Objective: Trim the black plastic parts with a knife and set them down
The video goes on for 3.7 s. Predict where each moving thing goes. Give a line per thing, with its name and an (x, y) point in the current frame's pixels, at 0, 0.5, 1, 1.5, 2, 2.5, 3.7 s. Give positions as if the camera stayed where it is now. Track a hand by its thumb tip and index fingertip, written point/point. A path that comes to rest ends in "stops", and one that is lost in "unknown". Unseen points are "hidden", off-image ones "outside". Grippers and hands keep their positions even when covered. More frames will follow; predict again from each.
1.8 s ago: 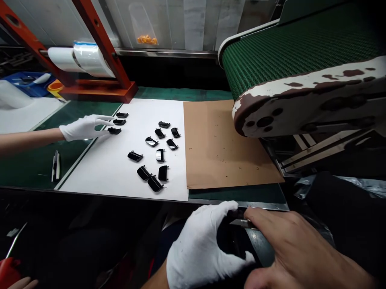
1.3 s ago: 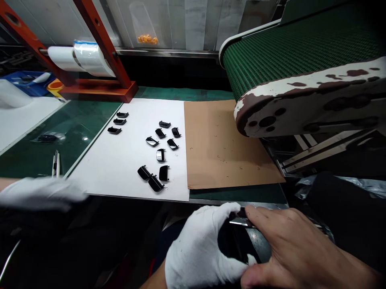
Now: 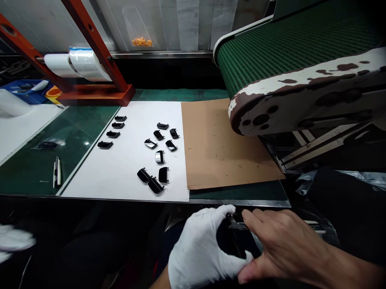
craft knife with pale handle: (241, 226) (242, 230) (243, 227) (242, 225) (242, 229) (242, 230) (250, 231)
glossy black plastic part: (235, 237) (233, 232) (236, 234) (236, 238) (234, 233) (234, 232) (233, 226)
left hand: (252, 259)/(244, 215) (252, 254)/(240, 214) (261, 259)/(249, 216) (257, 263)/(249, 217) (256, 257)/(242, 213) (255, 255)/(243, 218) (252, 251)/(235, 197)
right hand: (242, 287)/(250, 232) (240, 277)/(252, 235) (241, 280)/(251, 234) outside/(249, 231) (242, 284)/(250, 232) (243, 280)/(253, 236) (250, 278)/(255, 245)

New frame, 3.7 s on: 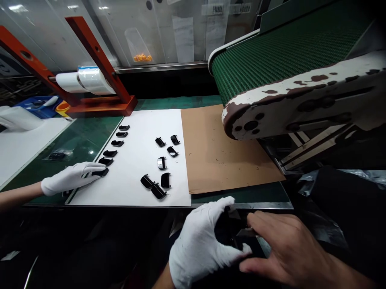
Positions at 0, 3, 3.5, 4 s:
craft knife with pale handle: (248, 232) hidden hidden (278, 218)
glossy black plastic part: hidden hidden (239, 227) (236, 216)
glossy black plastic part: hidden hidden (252, 228) (265, 222)

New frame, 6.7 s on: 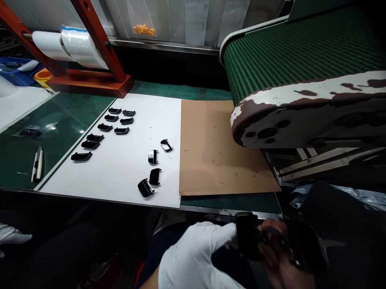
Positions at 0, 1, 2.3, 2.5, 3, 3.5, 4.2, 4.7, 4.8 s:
craft knife with pale handle: (323, 243) (298, 251) (276, 247) (278, 244) (276, 245) (278, 245) (282, 257) hidden hidden
glossy black plastic part: (247, 236) (246, 227) (235, 232) (235, 236) (230, 236) (227, 239) (233, 273) (242, 274) (241, 270)
glossy black plastic part: (305, 246) (277, 227) (275, 223) (272, 224) (265, 231) (257, 234) (275, 277) (273, 262) (268, 258)
black plastic runner: (273, 236) (257, 224) (251, 225) (249, 225) (243, 226) (241, 230) (251, 275) (255, 261) (252, 256)
left hand: outside/(252, 242) (232, 258)/(222, 199) (246, 285)/(231, 200) (258, 288)/(239, 202) (252, 268)/(243, 217) (244, 265)/(243, 229) outside/(240, 257) outside/(259, 250) outside/(255, 245)
right hand: (272, 237)/(273, 235) (269, 232)/(268, 237) (265, 233)/(261, 229) (264, 234)/(261, 233) (254, 241)/(252, 230) (255, 236)/(240, 237) (259, 266)/(256, 265) (248, 253)/(240, 263) (246, 256)/(236, 263)

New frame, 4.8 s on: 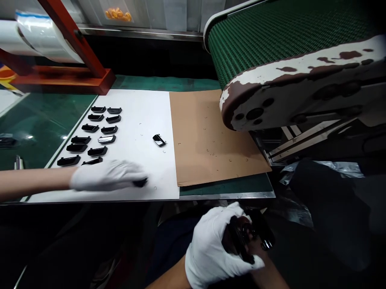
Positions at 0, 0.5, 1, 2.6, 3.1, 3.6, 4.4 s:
glossy black plastic part: (239, 240) (229, 230) (227, 234) (183, 161) stops
glossy black plastic part: (262, 229) (258, 227) hidden hidden (226, 224) (225, 225) (217, 215)
black plastic runner: (249, 230) (241, 223) hidden hidden (242, 225) (238, 220) (229, 210)
left hand: (266, 261)/(251, 218) (257, 256)/(231, 201) (240, 257)/(229, 219) (200, 195)/(193, 162) (244, 255)/(237, 201) (242, 247)/(234, 211) (221, 221)/(216, 194)
right hand: (243, 230)/(236, 238) (241, 232)/(238, 223) unknown

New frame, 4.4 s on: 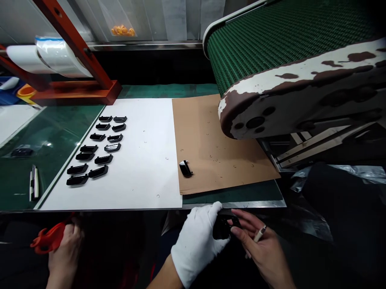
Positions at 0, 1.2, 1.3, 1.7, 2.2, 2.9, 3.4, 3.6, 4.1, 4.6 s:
craft knife with pale handle: (258, 236) (276, 264) (274, 258) (263, 236) (268, 235) (258, 236) (247, 238) (253, 226) (312, 248) hidden
glossy black plastic part: (221, 227) (223, 229) (221, 230) (222, 224) (223, 237) (235, 258) (227, 246) (218, 228) (218, 226) (223, 231)
black plastic runner: (234, 222) (239, 229) (237, 229) (238, 219) (239, 234) (244, 244) (234, 226) (231, 220) (264, 217) hidden
left hand: (226, 233)/(220, 204) (229, 233)/(219, 207) (230, 233)/(219, 207) (226, 225)/(217, 202) (227, 240)/(220, 215) (237, 258)/(238, 229) (233, 249)/(228, 220) (219, 227)/(216, 205) (220, 230)/(217, 201) (242, 251)/(226, 201)
right hand: (231, 225)/(230, 211) (239, 234)/(243, 218) (238, 231)/(243, 213) (237, 219)/(231, 208) (235, 232)/(230, 235) (241, 241)/(237, 245) (230, 232)/(226, 236) (227, 219)/(223, 219) (292, 221)/(289, 207) (304, 210)/(291, 205)

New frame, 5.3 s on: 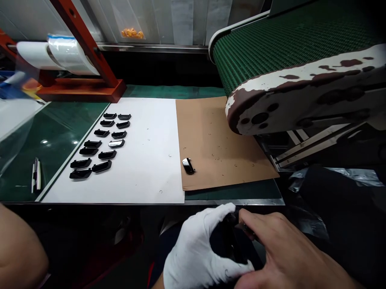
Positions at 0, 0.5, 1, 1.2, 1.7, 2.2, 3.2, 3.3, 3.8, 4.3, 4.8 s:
glossy black plastic part: (231, 239) (234, 242) (234, 243) (234, 244) (235, 248) (230, 242) (234, 246) (234, 247) (231, 249) stops
left hand: (263, 272)/(242, 215) (261, 280)/(247, 215) (256, 278)/(242, 222) (260, 279)/(245, 228) (261, 278)/(247, 238) (253, 268)/(240, 221) (259, 279)/(243, 223) (258, 278)/(242, 223) (253, 276)/(239, 228) (252, 274)/(237, 225) (251, 268)/(236, 224)
right hand: outside/(241, 243) outside/(239, 244) outside/(236, 242) outside/(237, 245) outside/(240, 251) outside/(241, 249) outside/(244, 248) outside/(244, 248) outside/(242, 249) stops

